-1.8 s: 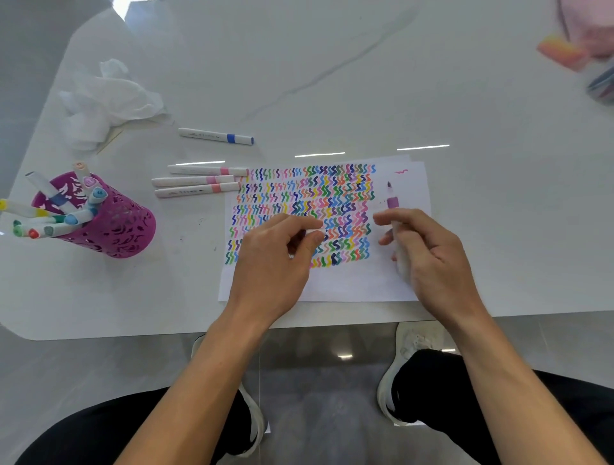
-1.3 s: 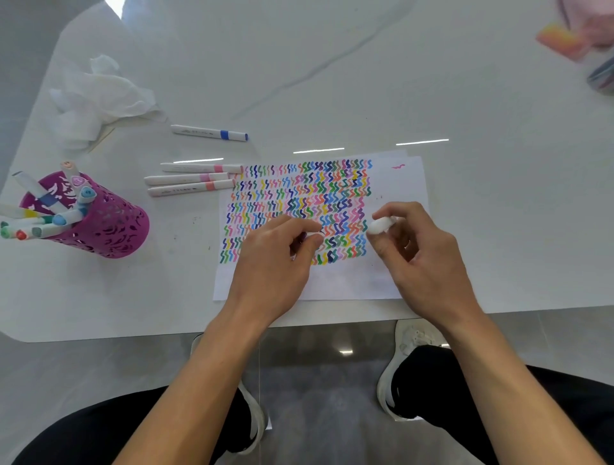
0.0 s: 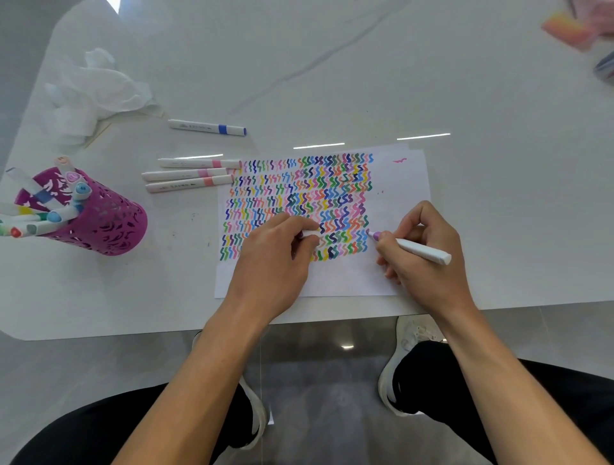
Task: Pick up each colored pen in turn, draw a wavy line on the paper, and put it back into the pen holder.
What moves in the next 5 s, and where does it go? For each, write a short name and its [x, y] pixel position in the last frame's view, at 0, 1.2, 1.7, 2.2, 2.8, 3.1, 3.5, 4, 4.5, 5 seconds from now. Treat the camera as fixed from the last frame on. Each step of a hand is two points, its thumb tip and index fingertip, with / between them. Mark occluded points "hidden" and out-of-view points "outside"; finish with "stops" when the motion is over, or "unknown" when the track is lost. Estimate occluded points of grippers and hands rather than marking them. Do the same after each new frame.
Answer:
white marker with purple band: [413, 247] [396, 221] [393, 222] [373, 223] [366, 229] [363, 230] [355, 226] [230, 214] [33, 170] [40, 176]
left hand: [315, 233]/[316, 222] [309, 228]/[317, 210] [318, 229]/[326, 215] [314, 233]/[328, 224] [307, 237]/[324, 233] [305, 239]/[322, 239] [307, 233]/[316, 230] [222, 195]/[209, 182] [13, 175]/outside [18, 174]/outside
right hand: [377, 231]/[402, 238] [375, 214]/[363, 212] [370, 215]/[359, 214] [354, 224]/[355, 223] [346, 229]/[346, 231] [340, 231]/[338, 233] [334, 229]/[330, 226] [367, 211]/[363, 214] [365, 215]/[360, 217] [366, 214]/[358, 217]

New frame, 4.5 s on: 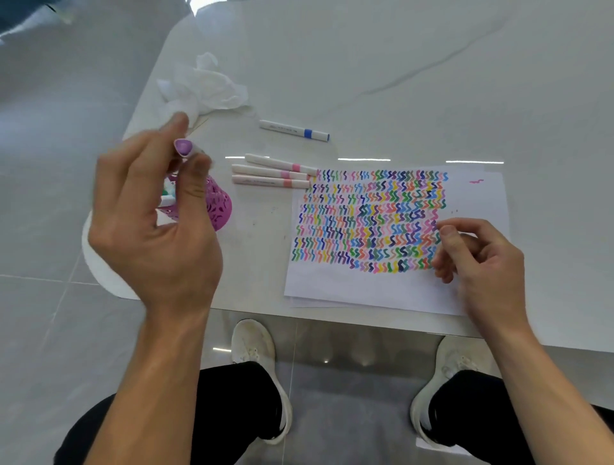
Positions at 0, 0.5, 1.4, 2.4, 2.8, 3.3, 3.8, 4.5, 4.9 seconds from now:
white marker with purple band: [188, 151] [183, 157] hidden [191, 171] stops
white marker with peach band: [272, 182] [272, 182] [272, 182] [280, 186] [295, 205] [341, 173] [406, 237] [422, 253] [464, 241]
left hand: [185, 153]/[171, 128] [177, 153]/[162, 127] [217, 175]/[201, 141] [271, 207]/[276, 182] [279, 209]/[279, 196] [323, 174]/[322, 167] [390, 231]/[398, 191] [397, 248]/[403, 243] [396, 241]/[396, 235]
right hand: [445, 230]/[438, 231] [446, 230]/[437, 231] [443, 231]/[436, 233] [452, 236]/[443, 235] [448, 236]/[440, 235] [446, 235]/[438, 233] [407, 247]/[408, 231] [401, 261]/[413, 250] [445, 236]/[440, 230]

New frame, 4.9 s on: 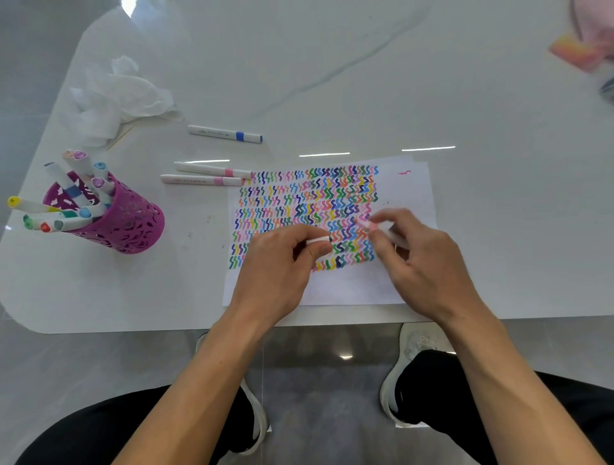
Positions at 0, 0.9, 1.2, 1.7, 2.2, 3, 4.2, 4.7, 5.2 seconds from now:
white marker with peach band: [386, 233] [420, 223] [427, 246] [424, 256] [423, 258] [423, 250] [375, 230] [365, 232] [278, 197]
left hand: [329, 239]/[330, 232] [330, 246]/[327, 237] [329, 248]/[325, 242] [328, 248]/[324, 242] [329, 248]/[323, 241] [322, 246]/[324, 239] [318, 237]/[331, 229] [310, 239]/[322, 232] [263, 202]/[259, 191]
right hand: [373, 229]/[371, 223] [395, 218]/[392, 221] [398, 235]/[400, 237] [391, 241]/[402, 251] [390, 246]/[401, 255] [393, 236]/[404, 232] [356, 227]/[361, 232] [345, 230]/[349, 235] [361, 211]/[356, 218]

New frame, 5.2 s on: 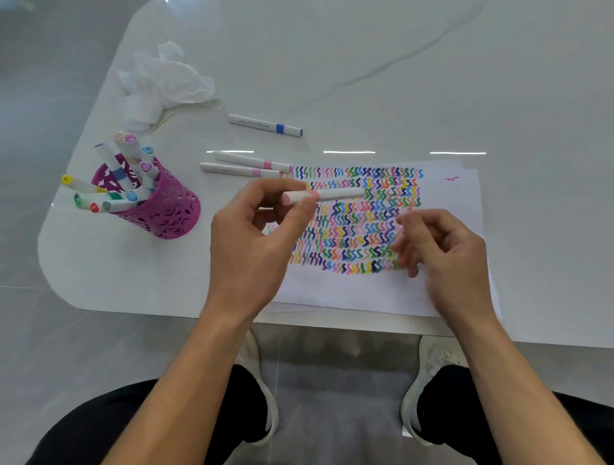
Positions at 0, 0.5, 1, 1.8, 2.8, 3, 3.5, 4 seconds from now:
white marker with peach band: [324, 195] [193, 162] [108, 164] [150, 184] stops
white marker with light pink band: [241, 171] [241, 171] [241, 171] [241, 171] [241, 171] [241, 177] [279, 176] [364, 220]
left hand: [309, 198]/[305, 187] [188, 163]/[183, 154] [95, 165]/[95, 139] [157, 195]/[134, 157] [260, 190]/[260, 160] [255, 197]/[259, 165] [283, 171]/[279, 168] [355, 204]/[360, 159]
right hand: [406, 215]/[399, 222] [450, 209]/[429, 223] [437, 213]/[420, 228] [430, 215]/[417, 227] [436, 220]/[420, 230] [429, 221]/[414, 231] [429, 216]/[416, 229] [384, 230]/[388, 216]

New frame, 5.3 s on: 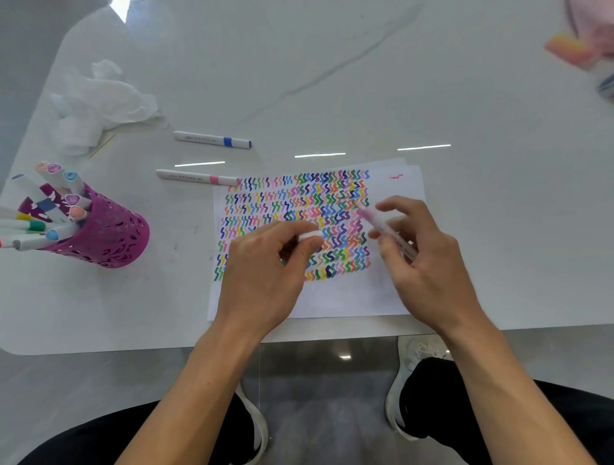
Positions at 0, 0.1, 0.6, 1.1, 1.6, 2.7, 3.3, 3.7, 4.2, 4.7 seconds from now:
white marker with light pink band: [388, 232] [397, 219] [389, 246] [432, 254] [424, 261] [422, 266] [426, 236] [399, 239] [381, 235] [374, 236]
left hand: [320, 236]/[317, 225] [319, 234]/[316, 223] [326, 244]/[323, 233] [334, 255]/[330, 245] [333, 255]/[329, 247] [334, 256]/[329, 243] [329, 225]/[336, 222] [331, 236]/[345, 223] [318, 237]/[333, 228] [319, 240]/[331, 233]
right hand: [380, 233]/[379, 210] [391, 230]/[384, 204] [372, 245]/[384, 221] [397, 244]/[407, 244] [391, 249]/[398, 253] [389, 248]/[405, 236] [402, 222]/[391, 216] [383, 226]/[371, 225] [367, 226]/[369, 232] [354, 229]/[348, 236]

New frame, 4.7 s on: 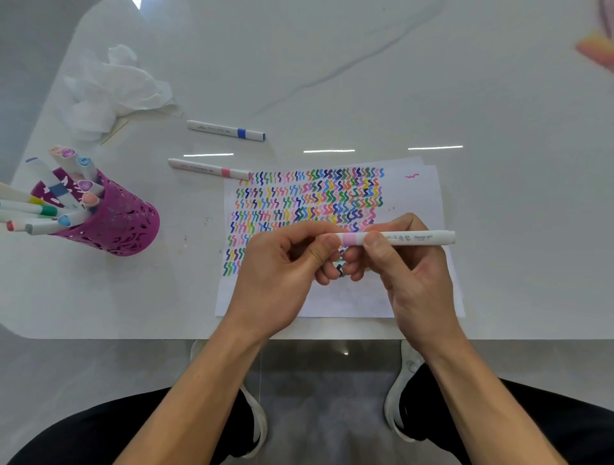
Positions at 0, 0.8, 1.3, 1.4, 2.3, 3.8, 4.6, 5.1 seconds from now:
white marker with light pink band: [391, 238] [127, 162] [59, 166] [62, 169] hidden [70, 187] stops
white marker with bright pink band: [209, 169] [209, 169] [209, 169] [209, 169] [209, 169] [250, 176] [357, 240] [367, 256]
left hand: [332, 238]/[345, 232] [109, 156]/[88, 120] [50, 165]/[44, 136] [57, 164]/[43, 132] [115, 189]/[88, 145] [245, 176]/[246, 167] [334, 225]/[341, 209] [339, 243]/[348, 234]
right hand: [370, 229]/[363, 235] [402, 212]/[403, 207] [407, 216]/[410, 210] [406, 216]/[409, 208] [403, 216]/[404, 207] [385, 223]/[383, 216] [333, 246]/[340, 218] [346, 252]/[350, 257]

